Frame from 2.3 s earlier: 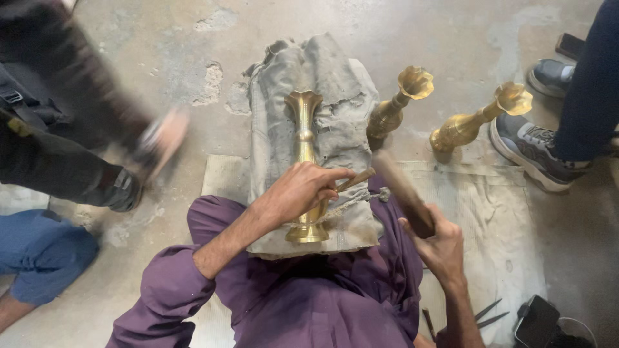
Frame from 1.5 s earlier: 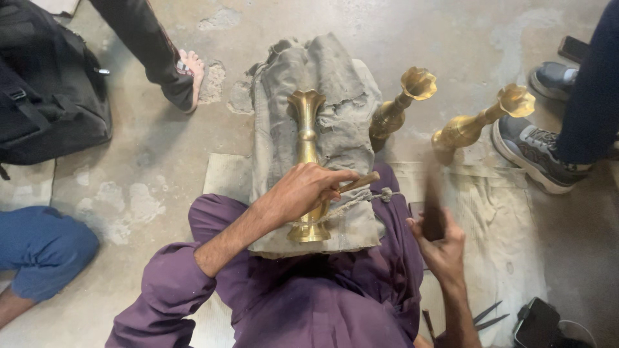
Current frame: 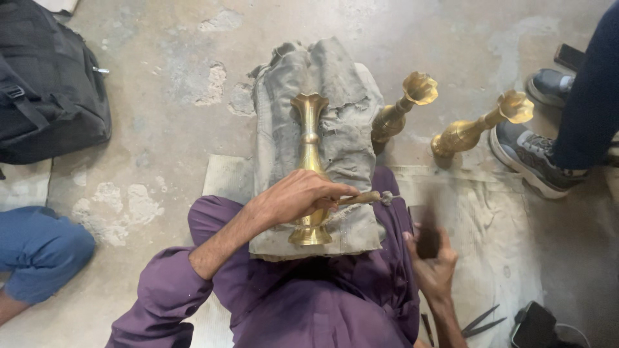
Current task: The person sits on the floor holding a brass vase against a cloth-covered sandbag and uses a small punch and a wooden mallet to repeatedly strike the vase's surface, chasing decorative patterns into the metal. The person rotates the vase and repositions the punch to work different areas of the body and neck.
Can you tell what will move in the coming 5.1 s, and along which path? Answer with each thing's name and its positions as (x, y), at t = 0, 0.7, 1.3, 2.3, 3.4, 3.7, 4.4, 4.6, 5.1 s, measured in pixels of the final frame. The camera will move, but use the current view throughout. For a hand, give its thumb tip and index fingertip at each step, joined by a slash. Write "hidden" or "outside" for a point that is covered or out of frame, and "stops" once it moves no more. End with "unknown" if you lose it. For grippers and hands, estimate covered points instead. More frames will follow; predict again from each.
wooden mallet stick: (430, 222) (418, 220) (417, 216) (443, 181) (438, 191) (415, 197) (447, 197) (399, 212) (336, 224)
small metal punch: (352, 199) (352, 201) (349, 199) (339, 189) (337, 197) (335, 199) (331, 199) (299, 207) (275, 200)
left hand: (334, 207)/(358, 189) (333, 208)/(358, 192) (334, 211)/(354, 191) (331, 204)/(342, 177) (326, 209)/(338, 186) (325, 210)/(338, 188) (322, 212)/(331, 192) (306, 209)/(306, 196) (293, 204)/(273, 193)
right hand: (408, 234)/(419, 225) (412, 236)/(427, 223) (410, 233)/(424, 217) (425, 200)/(439, 182) (423, 213)/(429, 185) (433, 218)/(429, 190) (425, 211)/(439, 193) (418, 224)/(419, 203) (340, 244)/(351, 220)

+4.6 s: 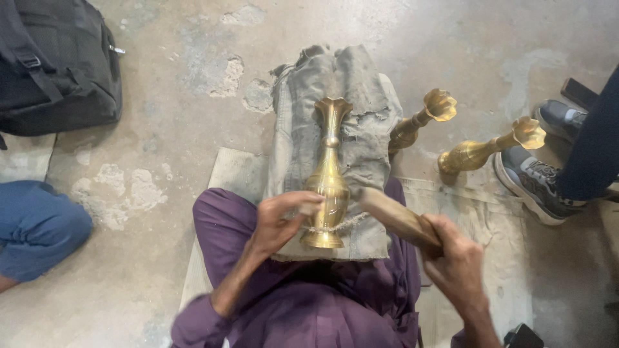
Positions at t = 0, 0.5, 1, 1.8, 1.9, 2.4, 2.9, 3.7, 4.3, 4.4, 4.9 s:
wooden mallet stick: (404, 223) (340, 229) (351, 211) (398, 163) (391, 166) (395, 152) (429, 152) (420, 158) (383, 166) (432, 169) (439, 178)
small metal punch: (308, 209) (282, 200) (292, 202) (309, 181) (309, 181) (312, 182) (309, 186) (307, 190) (307, 191) (309, 194) (310, 197)
left hand: (314, 211)/(316, 198) (299, 205)/(280, 192) (311, 208)/(291, 194) (321, 195)/(309, 172) (323, 195)/(311, 170) (324, 196)/(312, 172) (322, 196)/(306, 175) (321, 199)/(306, 182) (323, 201)/(308, 187) (324, 201)/(311, 189) (325, 205)/(312, 195)
right hand: (421, 237)/(425, 217) (342, 249)/(356, 227) (343, 247)/(350, 226) (399, 214)/(409, 180) (403, 208)/(410, 168) (424, 172)/(404, 135) (409, 159)/(376, 134) (399, 166)/(366, 137) (401, 175)/(377, 145) (410, 178)/(375, 147) (419, 182)/(387, 154)

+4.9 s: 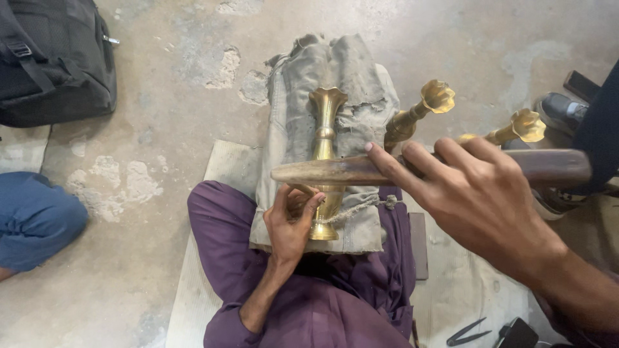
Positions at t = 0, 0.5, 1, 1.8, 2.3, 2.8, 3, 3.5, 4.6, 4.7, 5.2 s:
wooden mallet stick: (433, 170) (438, 178) (436, 185) (434, 191) (427, 160) (427, 168) (435, 180) (437, 185) (430, 187) (444, 180) (440, 185)
small metal punch: (306, 190) (304, 199) (302, 205) (304, 206) (333, 181) (334, 181) (334, 186) (335, 188) stops
left hand: (320, 198)/(307, 188) (320, 202)/(309, 190) (319, 204)/(308, 190) (321, 203)/(313, 189) (332, 195)/(331, 167) (333, 196)/(329, 170) (336, 198)/(332, 171) (334, 199)/(335, 173) (334, 203)/(333, 180) stops
right hand: (413, 174)/(381, 146) (415, 179)/(383, 155) (416, 185)/(388, 164) (433, 189)/(404, 170) (438, 180)/(434, 145) (439, 181)/(436, 149) (441, 185)/(428, 156) (443, 189)/(429, 162) (444, 191)/(432, 168) (442, 192)/(441, 162) (445, 193)/(444, 166)

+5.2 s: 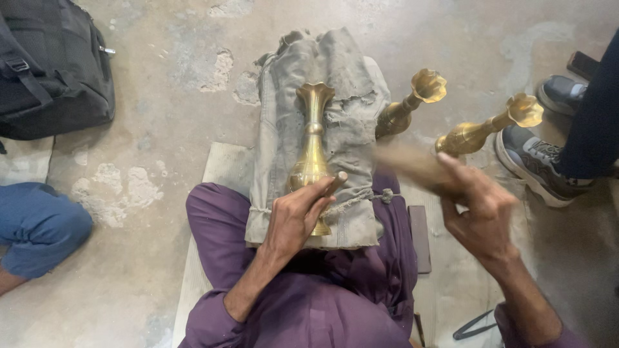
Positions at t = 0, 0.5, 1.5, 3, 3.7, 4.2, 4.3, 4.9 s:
wooden mallet stick: (435, 176) (419, 188) (313, 232) (404, 129) (404, 122) (413, 126) (404, 129) (417, 116)
small metal punch: (333, 188) (322, 204) (275, 180) (327, 144) (327, 145) (329, 145) stops
left hand: (332, 200)/(330, 175) (314, 201)/(327, 191) (292, 183)/(272, 166) (328, 167)/(326, 132) (328, 166)/(326, 134) (329, 167)/(329, 136) stops
right hand: (441, 184)/(438, 157) (440, 202)/(437, 177) (339, 242)/(334, 220) (411, 167)/(422, 127) (431, 157)/(415, 110) (431, 151)/(415, 104) (436, 155)/(415, 109) (428, 157)/(427, 104)

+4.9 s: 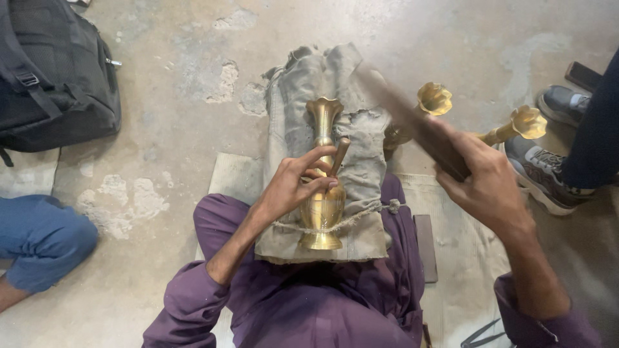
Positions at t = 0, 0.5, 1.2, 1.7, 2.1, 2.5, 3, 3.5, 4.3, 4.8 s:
wooden mallet stick: (424, 129) (421, 130) (410, 151) (407, 161) (426, 124) (407, 164) (400, 167) (413, 164) (403, 174) (410, 172)
small metal punch: (338, 160) (339, 164) (336, 166) (340, 170) (340, 171) (342, 171) (340, 176) (342, 177) (342, 184) (340, 186)
left hand: (335, 181)/(338, 149) (336, 185)/(340, 154) (334, 185)/(335, 152) (335, 186)/(342, 156) (334, 187)/(341, 156) (334, 189)/(342, 159) (331, 191)/(340, 162) (332, 193)/(341, 163) (334, 200)/(342, 170) (331, 202)/(340, 174)
right hand: (435, 168)/(434, 117) (437, 173)/(432, 125) (439, 181)/(433, 136) (438, 180)/(425, 148) (432, 174)/(435, 137) (437, 181)/(429, 148) (425, 178)/(420, 149) (422, 181)/(424, 156) (428, 190)/(419, 162) (419, 190)/(423, 168)

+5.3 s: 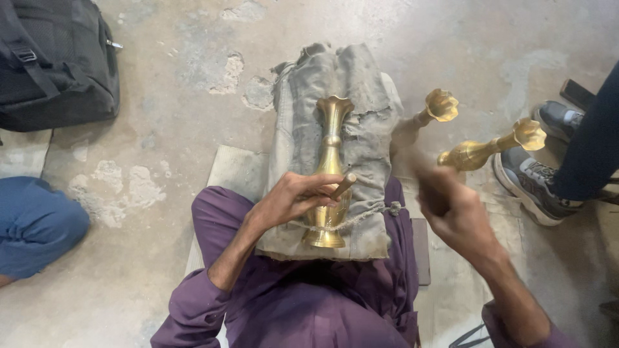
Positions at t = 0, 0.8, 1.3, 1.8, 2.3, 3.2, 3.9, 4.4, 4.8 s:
wooden mallet stick: (426, 179) (427, 202) (404, 125) (395, 110) (383, 101) (391, 110) (397, 120) (390, 126) (408, 152)
small metal punch: (340, 189) (323, 158) (329, 154) (328, 156) (327, 155) (329, 161) (329, 164) (330, 165) (331, 170)
left hand: (331, 204)/(343, 177) (333, 175)/(323, 145) (334, 173)/(326, 140) (333, 176)/(326, 143) (333, 174)/(325, 142) (333, 178)/(326, 147) (334, 180)/(328, 148) (335, 181)/(327, 152) (334, 183)/(331, 156)
right hand: (422, 197)/(429, 174) (364, 234)/(371, 222) (419, 170)/(423, 133) (430, 146)/(407, 104) (419, 140)/(396, 101) (426, 151)/(413, 100) (433, 158)/(421, 104) (428, 158)/(410, 123) (432, 160)/(406, 130)

